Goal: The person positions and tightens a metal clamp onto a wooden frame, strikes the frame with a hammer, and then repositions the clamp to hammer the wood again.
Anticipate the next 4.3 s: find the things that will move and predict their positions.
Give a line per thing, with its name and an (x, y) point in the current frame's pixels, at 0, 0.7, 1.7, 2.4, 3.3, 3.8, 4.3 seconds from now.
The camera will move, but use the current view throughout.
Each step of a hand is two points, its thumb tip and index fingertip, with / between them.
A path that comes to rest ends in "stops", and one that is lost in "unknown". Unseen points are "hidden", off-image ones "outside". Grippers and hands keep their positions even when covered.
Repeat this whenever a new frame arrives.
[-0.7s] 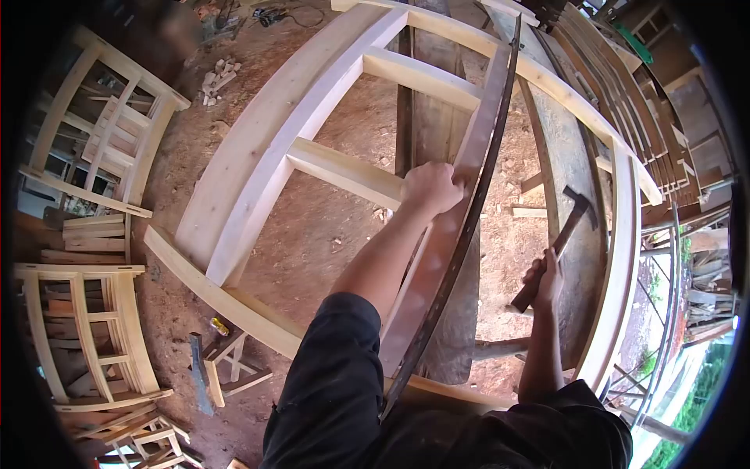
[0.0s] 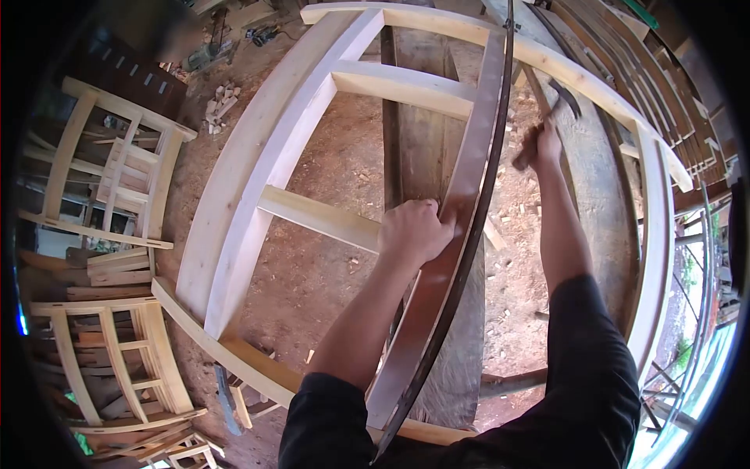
claw hammer with wooden handle: (544, 127) (523, 118) (448, 465) (420, 467) (424, 460) outside outside
left hand: (457, 204)/(427, 218) (448, 205)/(426, 221) (374, 388)/(362, 361) (382, 413)/(359, 367) (373, 365)/(362, 348) (369, 406)/(351, 389) (407, 381)/(410, 372)
right hand: (546, 113)/(539, 123) (525, 104)/(518, 112) (441, 456)/(436, 445) outside/(413, 467) (412, 465)/(420, 455) outside/(422, 468) outside

